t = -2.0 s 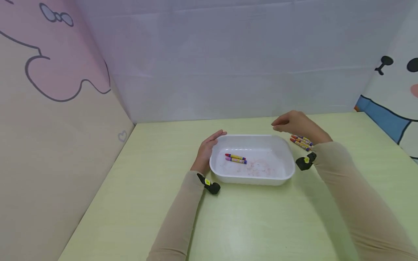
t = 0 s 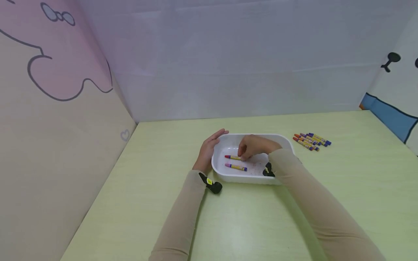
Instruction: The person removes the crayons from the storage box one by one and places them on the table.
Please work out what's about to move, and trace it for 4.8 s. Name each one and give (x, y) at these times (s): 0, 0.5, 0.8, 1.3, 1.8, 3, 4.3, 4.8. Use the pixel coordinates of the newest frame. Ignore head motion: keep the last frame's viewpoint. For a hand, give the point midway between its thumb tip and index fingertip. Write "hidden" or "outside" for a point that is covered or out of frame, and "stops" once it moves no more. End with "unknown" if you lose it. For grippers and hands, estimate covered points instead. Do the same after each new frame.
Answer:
red crayon with yellow wrapper: (235, 157) (241, 145) (257, 135) (286, 134) (300, 142) (302, 147) hidden (302, 147)
right hand: (240, 159) (247, 147) (262, 138) (291, 137) (305, 147) (306, 145) (246, 150) (237, 165)

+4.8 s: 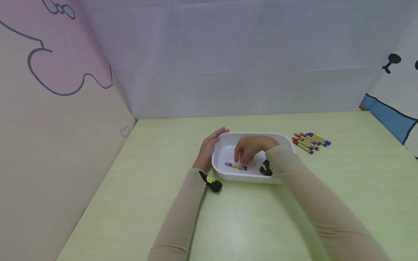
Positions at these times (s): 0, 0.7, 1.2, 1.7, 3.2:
pink crayon with yellow wrapper: (236, 166) (236, 166) (241, 155) (256, 142) (302, 148)
right hand: (238, 164) (237, 166) (241, 157) (257, 143) (301, 149)

